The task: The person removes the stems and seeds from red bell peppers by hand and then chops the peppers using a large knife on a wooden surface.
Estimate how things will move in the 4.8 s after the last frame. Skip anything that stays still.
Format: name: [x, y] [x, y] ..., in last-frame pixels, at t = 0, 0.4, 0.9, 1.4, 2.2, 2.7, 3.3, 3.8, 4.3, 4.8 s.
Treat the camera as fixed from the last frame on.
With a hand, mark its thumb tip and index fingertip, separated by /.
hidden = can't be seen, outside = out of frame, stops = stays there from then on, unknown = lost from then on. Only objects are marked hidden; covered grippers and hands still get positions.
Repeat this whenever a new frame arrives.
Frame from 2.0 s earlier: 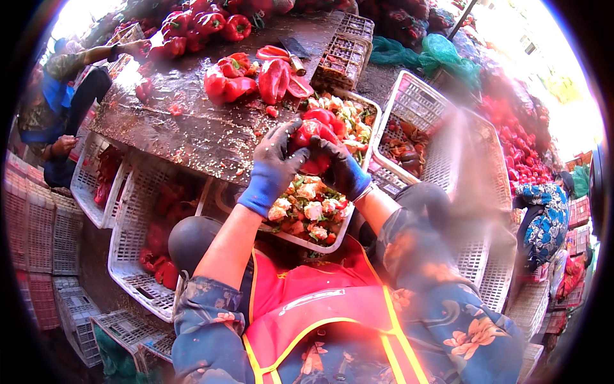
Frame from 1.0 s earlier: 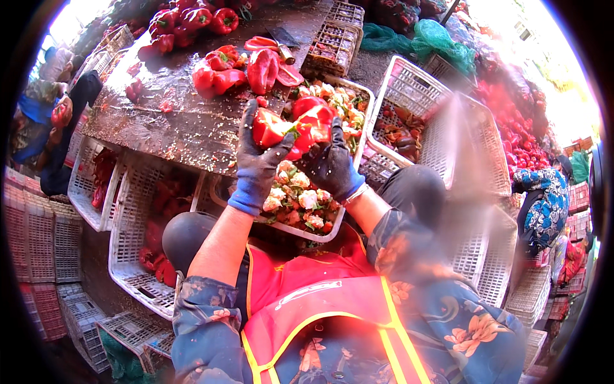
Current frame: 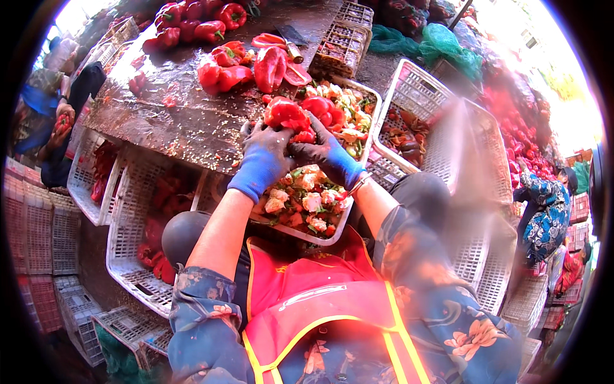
red bell pepper: [288, 119] [296, 112] [301, 109] [291, 131] [283, 129] [285, 137] [306, 144] [302, 142] [314, 149] [169, 143]
left hand: [293, 156]/[295, 128] [302, 158]/[293, 135] [297, 151]/[289, 132] [259, 122]/[252, 115] [304, 174]/[290, 163] [307, 174]/[298, 165] [332, 184]/[315, 174] [320, 179]/[318, 165] [302, 148]/[304, 145] [325, 201]/[320, 184]
right hand: [295, 143]/[298, 114] [292, 142]/[293, 119] [300, 133]/[296, 121] [305, 130]/[299, 117] [295, 133]/[296, 118] [300, 139]/[295, 122] [318, 148]/[319, 130] [314, 149]/[311, 134] [321, 149]/[318, 135] [280, 70]/[276, 50]

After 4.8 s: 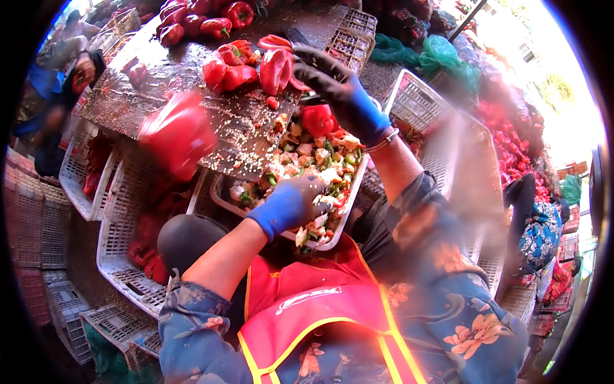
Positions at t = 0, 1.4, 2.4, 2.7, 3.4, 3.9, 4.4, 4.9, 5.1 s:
round red bell pepper: [319, 119] [316, 141] [313, 163] [315, 164] [320, 146] [180, 122] hidden hidden hidden
left hand: [327, 206]/[324, 189] [309, 141]/[320, 139] [318, 195]/[318, 180] [325, 187]/[319, 173] [281, 128]/[295, 123] [260, 126]/[273, 120] [273, 125]/[279, 122] [307, 155]/[313, 146] [317, 161]/[317, 149]
right hand: [300, 72]/[295, 52] [320, 141]/[320, 112] [311, 165]/[309, 143] [322, 159]/[322, 146] [338, 131]/[345, 116] [247, 107]/[255, 65] [316, 92]/[304, 85] [338, 129]/[345, 113] [339, 133]/[341, 122]

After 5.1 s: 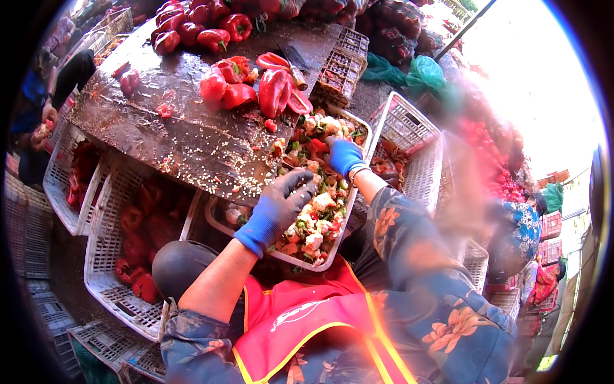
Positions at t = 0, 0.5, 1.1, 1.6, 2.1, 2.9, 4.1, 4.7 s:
small red pepper piece: [318, 148] [171, 170] hidden hidden hidden hidden hidden hidden
long red bell pepper: [274, 92] [274, 92] [281, 87] [253, 111] [219, 132] [307, 165] [302, 117] hidden
left hand: [313, 187]/[312, 175] [333, 208]/[327, 194] [322, 196]/[318, 176] [213, 115]/[218, 98] [223, 143]/[207, 112] [314, 200]/[305, 166] [293, 161]/[289, 143] [297, 173]/[294, 169]
right hand: [326, 155]/[328, 143] [274, 91]/[292, 68] [287, 104]/[293, 76] [268, 153]/[269, 95] [235, 154]/[228, 109] [298, 179]/[294, 141] [340, 125]/[334, 99] [306, 150]/[294, 156]

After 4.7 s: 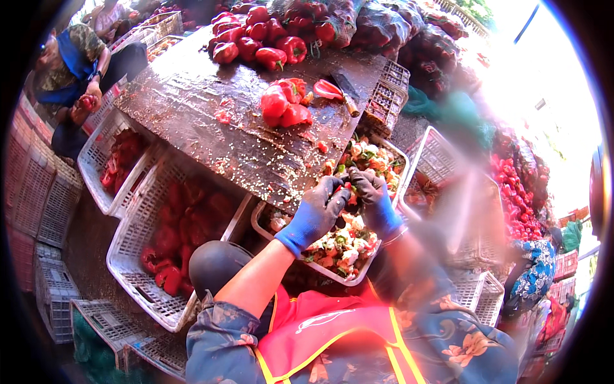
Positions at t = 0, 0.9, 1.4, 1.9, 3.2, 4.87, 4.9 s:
split red bell pepper: [282, 109] [280, 133] [311, 164] [324, 176] hidden hidden hidden
broken red-orange bell pepper: [292, 90] [292, 90] [292, 90] [292, 90] [292, 90] [307, 137] [309, 139]
left hand: [346, 192]/[343, 188] [250, 147]/[238, 129] [324, 199]/[313, 164] [332, 216]/[329, 188] [354, 235]/[355, 212] [299, 154]/[297, 143] [298, 156]/[297, 145]
right hand: [355, 172]/[343, 176] [284, 154]/[291, 143] [335, 168]/[331, 152] [336, 172]/[333, 160] [311, 102]/[319, 76] [305, 170]/[294, 150] [308, 177]/[298, 154]

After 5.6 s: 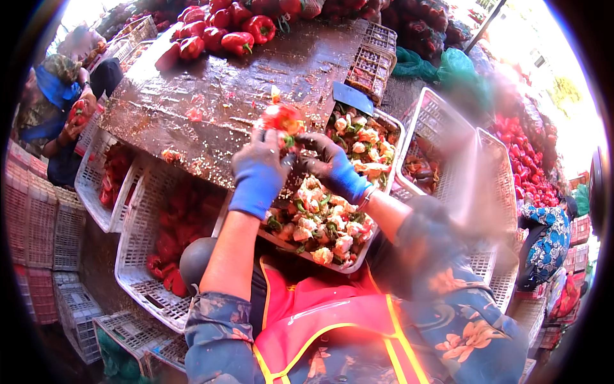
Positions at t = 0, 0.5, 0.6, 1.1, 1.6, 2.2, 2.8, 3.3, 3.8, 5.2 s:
broken red-orange bell pepper: [281, 123] [253, 133] [256, 132] [264, 145] [279, 159] [297, 152] [312, 148] [321, 144] [308, 162] [314, 159]
left hand: [286, 159]/[270, 136] [267, 172]/[253, 149] [263, 150]/[248, 140] [287, 165]/[280, 151] [314, 184]/[301, 169] [325, 193]/[326, 174] [311, 159]/[306, 145] [342, 184]/[335, 157] [343, 193]/[338, 165] [358, 196]/[355, 172]
right hand: [302, 162]/[298, 138] [270, 130]/[268, 118] [269, 137]/[269, 123] [281, 167]/[277, 146] [297, 162]/[293, 146] [322, 142]/[313, 141] [338, 159]/[333, 131] [352, 158]/[340, 142] [334, 157]/[326, 135] [340, 150]/[330, 139]

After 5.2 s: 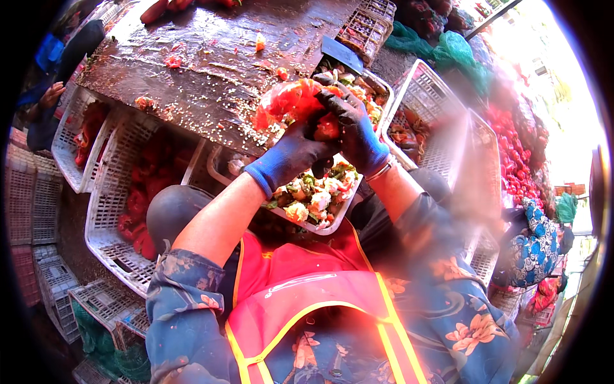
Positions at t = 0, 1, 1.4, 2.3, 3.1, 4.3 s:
broken red-orange bell pepper: [296, 107] [315, 73] [174, 79] hidden hidden hidden
whole red bell pepper: hidden hidden [198, 123] [256, 197] hidden [298, 210]
left hand: [341, 148]/[340, 124] [321, 124]/[311, 116] [331, 161]/[329, 140] [224, 136]/[226, 135] [269, 243]/[262, 235] [290, 204]/[260, 156]
right hand: [325, 95]/[315, 84] [351, 77]/[341, 71] [313, 35]/[312, 13] [256, 212]/[261, 152] [339, 178]/[331, 144] [284, 237]/[290, 157]

